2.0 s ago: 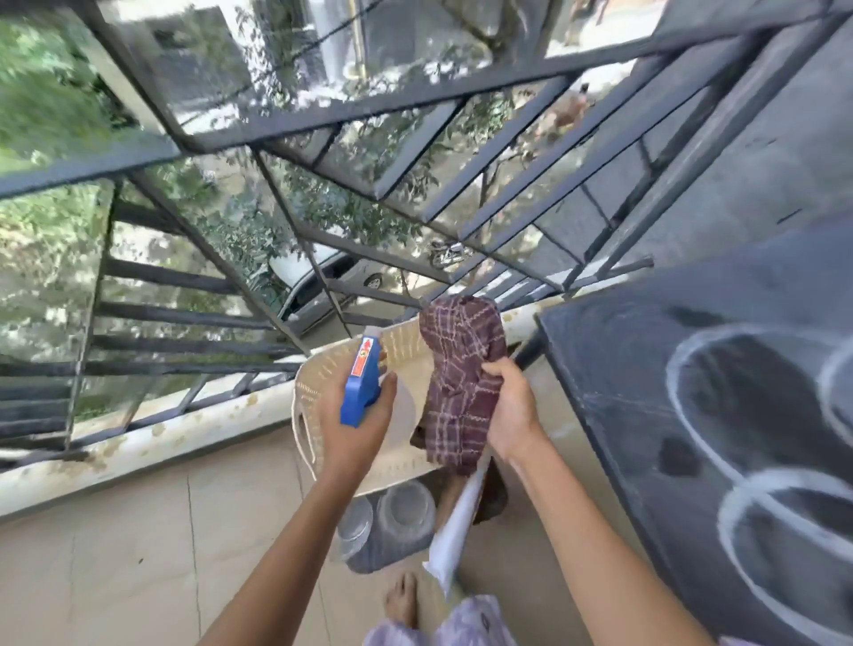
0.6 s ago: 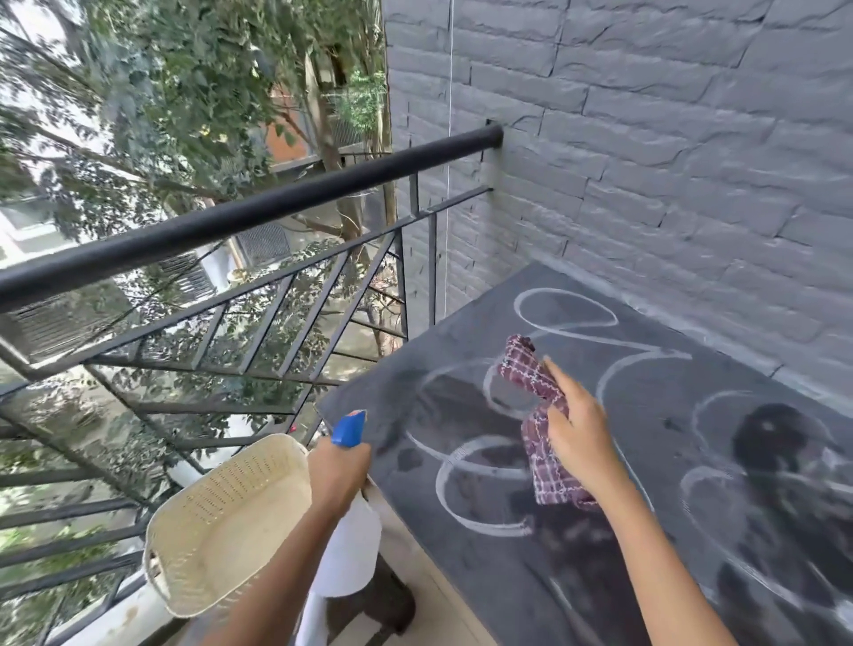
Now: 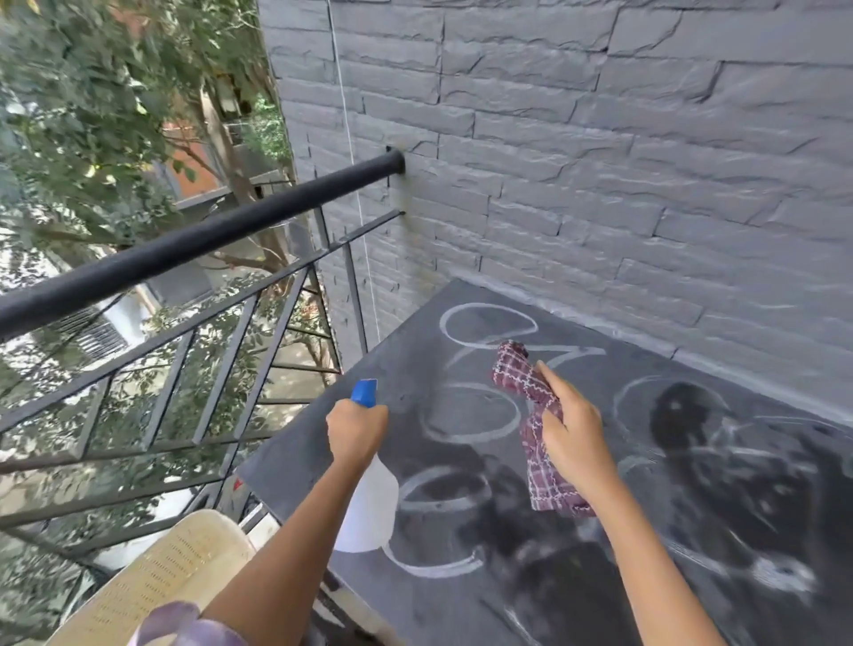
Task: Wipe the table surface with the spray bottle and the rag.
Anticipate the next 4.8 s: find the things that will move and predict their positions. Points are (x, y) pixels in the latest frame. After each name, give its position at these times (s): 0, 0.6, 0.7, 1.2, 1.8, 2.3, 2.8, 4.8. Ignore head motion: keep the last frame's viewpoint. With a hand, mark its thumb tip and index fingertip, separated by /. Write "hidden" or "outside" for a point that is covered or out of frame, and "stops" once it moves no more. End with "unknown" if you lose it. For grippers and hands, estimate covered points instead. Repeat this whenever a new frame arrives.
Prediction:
white spray bottle with blue trigger head: (365, 469) (396, 403) (383, 403) (236, 427) (150, 471) (176, 439) (267, 411) (341, 367)
maroon plaid rag: (538, 429) (553, 409) (543, 409) (371, 458) (291, 485) (309, 465) (385, 395) (437, 398)
left hand: (372, 412)/(368, 413) (401, 356)/(398, 356) (391, 361)/(388, 363) (246, 430)/(240, 418) (167, 466)/(154, 461) (194, 429)/(185, 419) (284, 399)/(279, 394) (355, 353)/(355, 360)
right hand: (547, 411)/(541, 357) (554, 389)/(552, 336) (545, 392)/(545, 340) (329, 446)/(344, 415) (242, 521)/(243, 475) (256, 481)/(260, 445) (339, 400)/(351, 374) (410, 401)/(409, 375)

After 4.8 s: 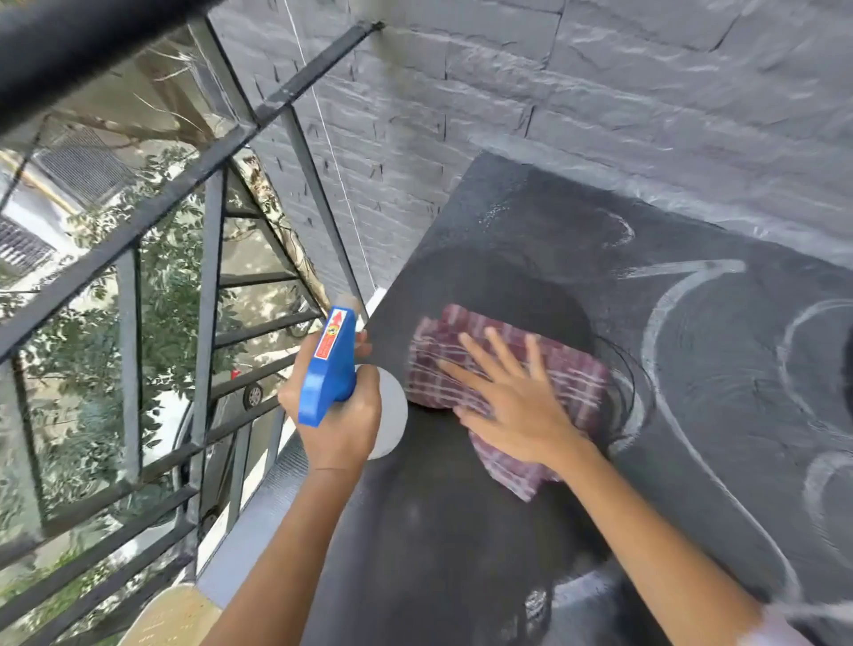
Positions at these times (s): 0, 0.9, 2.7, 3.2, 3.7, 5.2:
white spray bottle with blue trigger head: (339, 382) (332, 389) hidden hidden (414, 291) (408, 288)
maroon plaid rag: (507, 393) (538, 228) (517, 198) (533, 210) (531, 223) (596, 276)
right hand: (462, 404)/(450, 354) (487, 224)/(498, 197) (479, 202)/(477, 170) (489, 208)/(488, 174) (487, 225)/(481, 189) (536, 294)/(536, 251)

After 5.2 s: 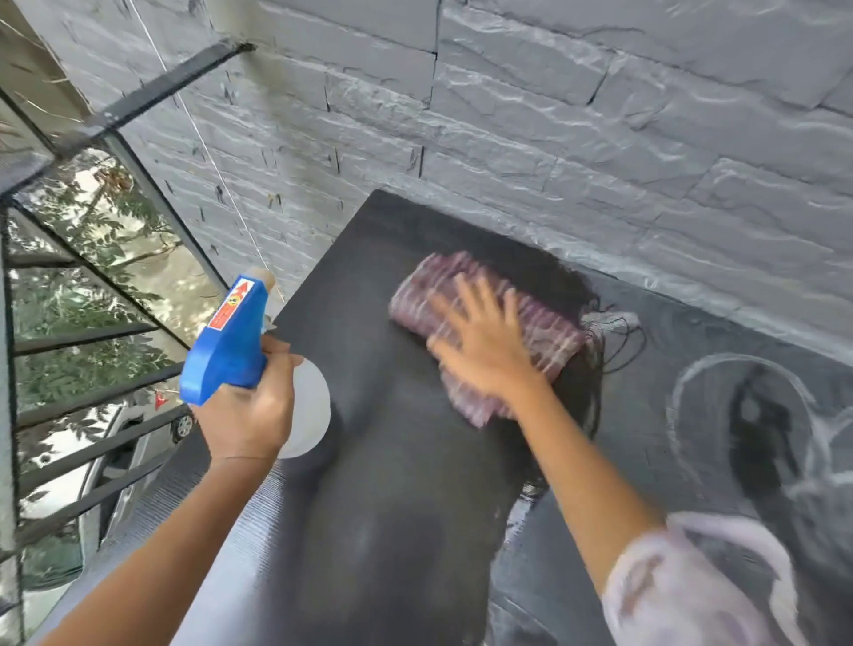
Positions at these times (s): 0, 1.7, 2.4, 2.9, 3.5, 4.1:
white spray bottle with blue trigger head: (245, 365) outside outside outside outside outside
maroon plaid rag: (488, 333) (364, 469) (375, 592) outside outside outside
left hand: (277, 351)/(288, 352) outside outside outside outside outside
right hand: (424, 353)/(426, 304) (284, 471)/(305, 407) (262, 615)/(284, 527) outside outside outside

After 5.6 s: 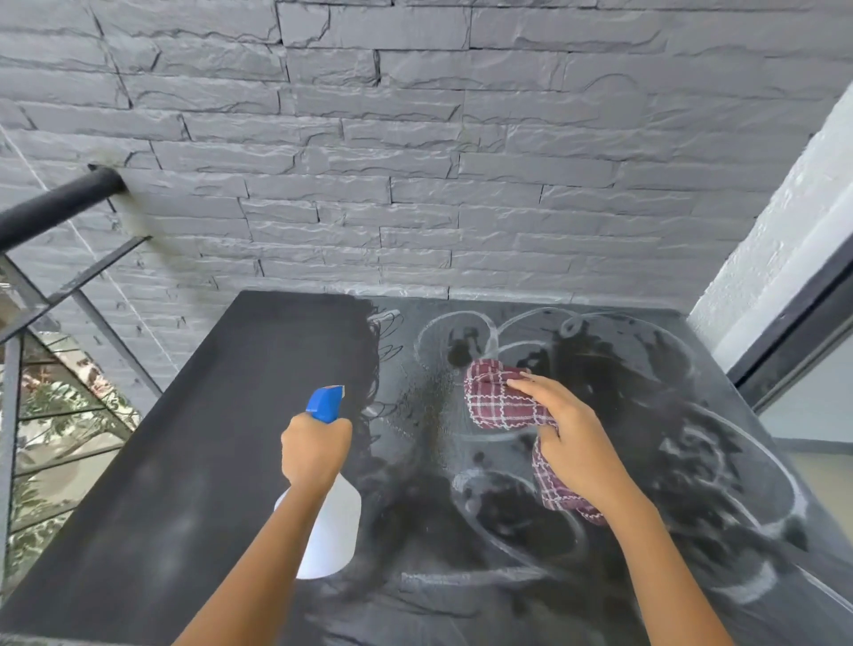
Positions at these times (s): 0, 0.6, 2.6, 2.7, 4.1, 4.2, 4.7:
white spray bottle with blue trigger head: (324, 490) (316, 387) (313, 322) stops
maroon plaid rag: (530, 429) (458, 373) (379, 328) (410, 328) (408, 342) (438, 337) (425, 382)
left hand: (331, 430)/(327, 428) (324, 346)/(320, 347) (322, 319)/(325, 312) (321, 318)/(320, 310) stops
right hand: (545, 422)/(505, 375) (466, 367)/(446, 332) (353, 341)/(357, 322) (372, 331)/(384, 314) (376, 354)/(381, 331) (405, 333)/(415, 314) (393, 408)/(387, 380)

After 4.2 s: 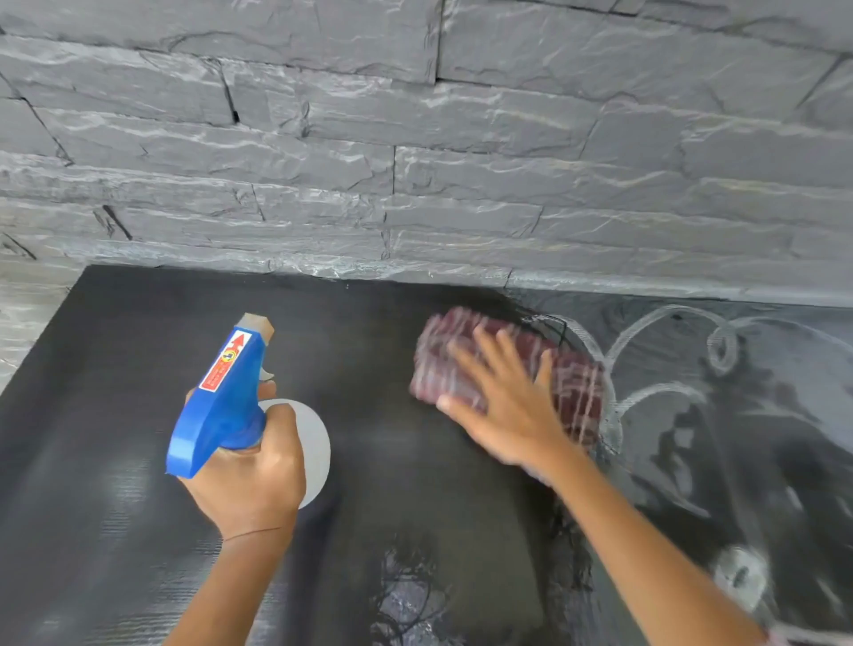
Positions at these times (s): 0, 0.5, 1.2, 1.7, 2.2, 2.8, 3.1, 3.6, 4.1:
white spray bottle with blue trigger head: (240, 420) (238, 413) (199, 484) outside outside outside hidden outside outside
maroon plaid rag: (509, 386) (507, 514) (570, 586) (368, 552) outside outside outside outside outside
left hand: (265, 404)/(261, 381) (262, 398)/(255, 379) (234, 484)/(191, 422) outside outside outside unknown
right hand: (444, 378)/(456, 327) (445, 583)/(424, 506) (483, 595)/(475, 516) (273, 636)/(266, 547) outside/(410, 641) outside outside outside outside

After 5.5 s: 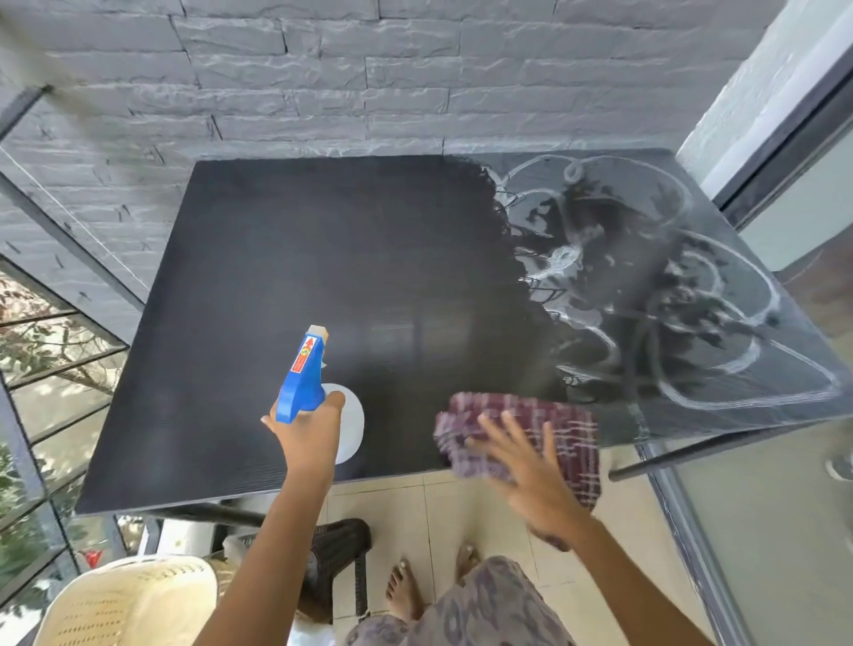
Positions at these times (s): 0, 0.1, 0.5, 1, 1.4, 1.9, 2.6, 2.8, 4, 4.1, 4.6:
white spray bottle with blue trigger head: (309, 393) (309, 392) (308, 392) (488, 381) (567, 422) (563, 416) (539, 293) (532, 260) (464, 188) hidden hidden
maroon plaid rag: (522, 450) (552, 426) (465, 451) (690, 446) outside (827, 350) (730, 230) (701, 208) (510, 202) hidden hidden
left hand: (338, 399)/(306, 386) (338, 397)/(300, 386) (337, 394)/(321, 364) (492, 389)/(524, 355) (576, 410)/(588, 409) (567, 388)/(572, 387) (538, 265)/(544, 262) (529, 235)/(536, 230) (473, 174)/(464, 174) unknown
right hand: (482, 465)/(463, 432) (500, 416)/(492, 388) (450, 487)/(416, 452) (708, 442)/(685, 390) outside (835, 342)/(815, 291) (746, 229)/(720, 187) (713, 208)/(689, 166) (480, 220)/(469, 204) unknown

